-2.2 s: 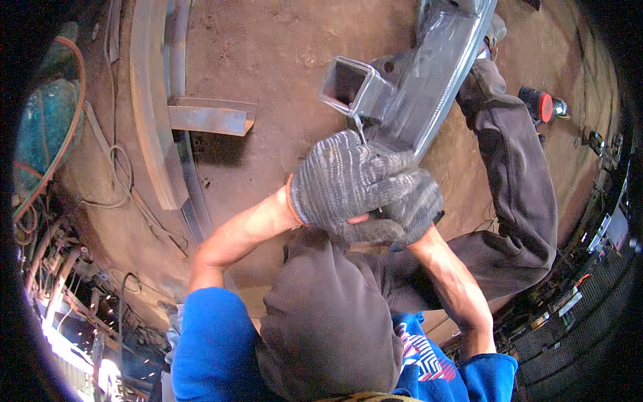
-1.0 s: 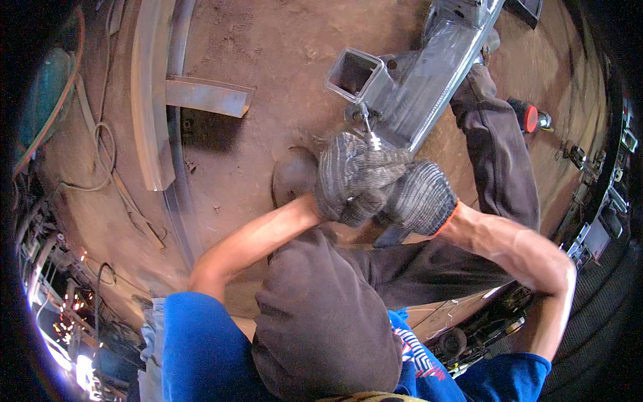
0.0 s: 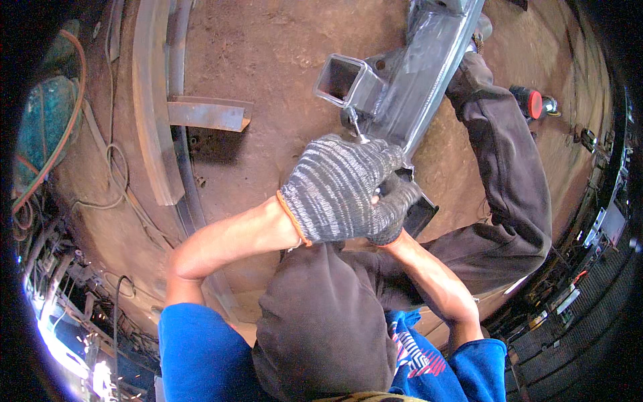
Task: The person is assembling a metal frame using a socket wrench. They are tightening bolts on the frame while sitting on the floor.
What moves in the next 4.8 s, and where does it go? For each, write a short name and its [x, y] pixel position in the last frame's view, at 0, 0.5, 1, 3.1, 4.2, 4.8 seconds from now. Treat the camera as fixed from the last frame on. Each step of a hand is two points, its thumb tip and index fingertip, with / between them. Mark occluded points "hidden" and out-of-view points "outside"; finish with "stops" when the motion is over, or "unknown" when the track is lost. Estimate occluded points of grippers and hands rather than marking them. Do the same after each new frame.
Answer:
chrome T-handle ratchet wrench: [363, 140] [369, 156] [373, 157] [360, 121] hidden hidden
left hand: [401, 197]/[394, 167] [296, 165]/[297, 141] [357, 226]/[355, 149] [404, 183]/[429, 157] [372, 202]/[418, 187] [400, 207]/[390, 185]
right hand: [342, 198]/[345, 171] [385, 191]/[346, 190] [376, 216]/[347, 200] [418, 161]/[378, 153] [348, 183]/[363, 151] [343, 182]/[352, 168]

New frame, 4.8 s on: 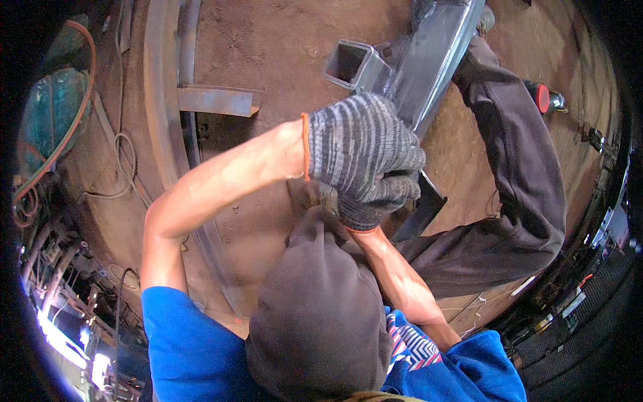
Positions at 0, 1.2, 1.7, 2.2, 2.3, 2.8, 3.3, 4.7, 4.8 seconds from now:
chrome T-handle ratchet wrench: hidden [385, 125] [370, 111] [374, 118] [382, 117] [376, 127] [375, 139] [387, 145] [388, 145]
left hand: [407, 187]/[396, 166] [391, 178]/[371, 127] [410, 165]/[370, 138] [411, 167]/[389, 134] [411, 170]/[393, 132] [397, 190]/[371, 111] [320, 152]/[295, 116] [298, 136]/[285, 112] [296, 135]/[287, 111]
right hand: [351, 164]/[359, 150] [395, 182]/[376, 184] [371, 163]/[359, 161] [392, 173]/[376, 178] [396, 162]/[380, 172] [391, 182]/[370, 168] [353, 150]/[369, 144] [367, 158]/[381, 134] [370, 158]/[380, 138]

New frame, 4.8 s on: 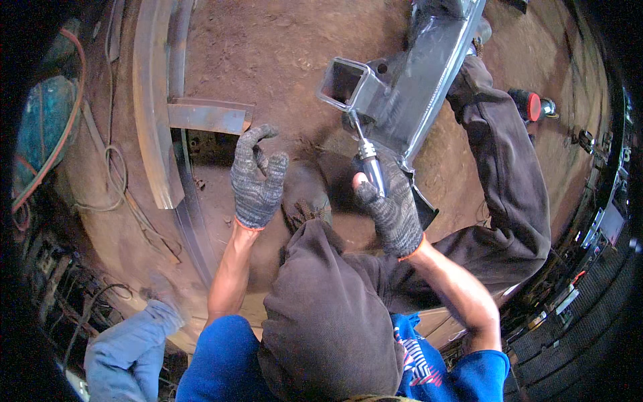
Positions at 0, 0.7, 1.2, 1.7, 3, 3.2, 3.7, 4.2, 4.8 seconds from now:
chrome T-handle ratchet wrench: [371, 164] [357, 155] [366, 154] [368, 162] [373, 165] [374, 157] [372, 141] [361, 133] [362, 124]
left hand: [278, 156]/[268, 131] [282, 151]/[264, 129] [280, 147]/[264, 123] [277, 146]/[263, 123] [272, 147]/[255, 125] [282, 148]/[261, 123] [317, 174]/[287, 138] [382, 201]/[369, 149] [382, 182]/[383, 152]
right hand: [352, 178]/[363, 157] [357, 178]/[378, 167] [353, 178]/[375, 161] [356, 180]/[376, 162] [363, 204]/[370, 149] [385, 210]/[350, 206] [363, 197]/[367, 192] [355, 190]/[350, 183] [365, 192]/[349, 182]

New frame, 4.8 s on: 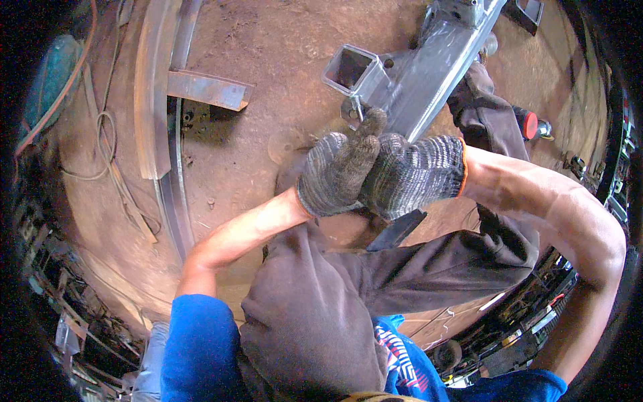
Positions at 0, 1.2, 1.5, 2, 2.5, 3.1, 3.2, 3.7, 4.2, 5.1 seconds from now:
chrome T-handle ratchet wrench: [361, 114] [364, 136] [380, 184] [363, 135] [373, 135] [364, 132] [364, 132] [359, 131] [361, 127] [365, 137]
left hand: [374, 174]/[380, 143] [380, 186]/[384, 163] [389, 193]/[380, 177] [381, 200]/[396, 156] [370, 212]/[387, 158] [384, 198]/[389, 169] [382, 200]/[388, 168] [377, 202]/[383, 162] [378, 188]/[383, 160] [387, 216]/[416, 162]
right hand: [355, 183]/[340, 171] [367, 183]/[370, 160] [339, 178]/[353, 153] [341, 183]/[348, 160] [365, 194]/[363, 172] [349, 195]/[345, 183] [347, 199]/[341, 178] [349, 200]/[349, 183] [346, 190]/[339, 175] [349, 196]/[375, 168]

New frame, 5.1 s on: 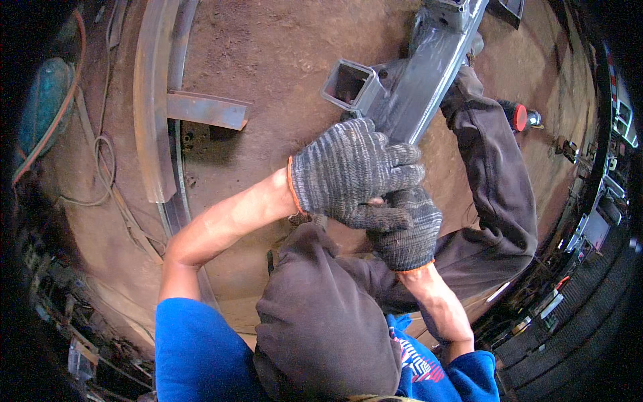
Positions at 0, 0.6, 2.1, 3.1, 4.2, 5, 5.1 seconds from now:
chrome T-handle ratchet wrench: [369, 150] [372, 157] [370, 142] hidden [364, 121] [361, 140] [355, 123]
left hand: [396, 223]/[419, 170] [345, 225]/[334, 154] [395, 203]/[373, 147] [390, 184]/[377, 152] [382, 188]/[422, 168] [380, 203]/[383, 184] [386, 204]/[387, 186]
right hand: [357, 206]/[380, 178] [372, 213]/[343, 210] [346, 213]/[346, 207] [364, 194]/[349, 193] [368, 180]/[369, 155] [343, 204]/[347, 180] [341, 205]/[346, 183]

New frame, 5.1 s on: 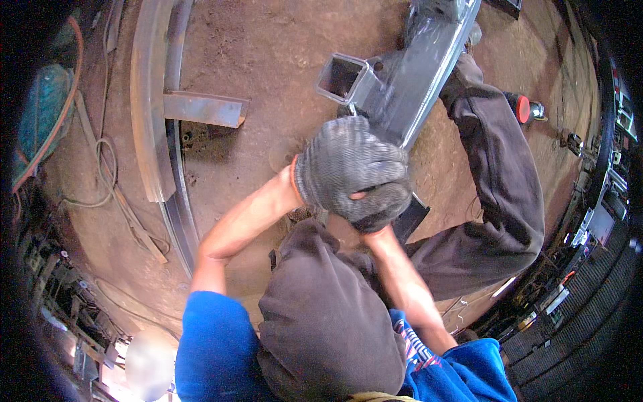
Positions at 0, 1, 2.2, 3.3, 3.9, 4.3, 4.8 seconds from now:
chrome T-handle ratchet wrench: [355, 113] [372, 146] hidden [372, 133] [371, 125] [376, 130] [359, 124]
left hand: [387, 194]/[388, 175] [348, 208]/[332, 141] [378, 202]/[389, 176] [388, 177]/[369, 119] [390, 177]/[374, 142] [398, 183]/[395, 143] [370, 199]/[393, 141]
right hand: [342, 196]/[347, 173] [374, 196]/[362, 175] [341, 173]/[362, 155] [355, 182]/[338, 174] [363, 176]/[346, 170] [377, 162]/[359, 157] [376, 182]/[367, 172]

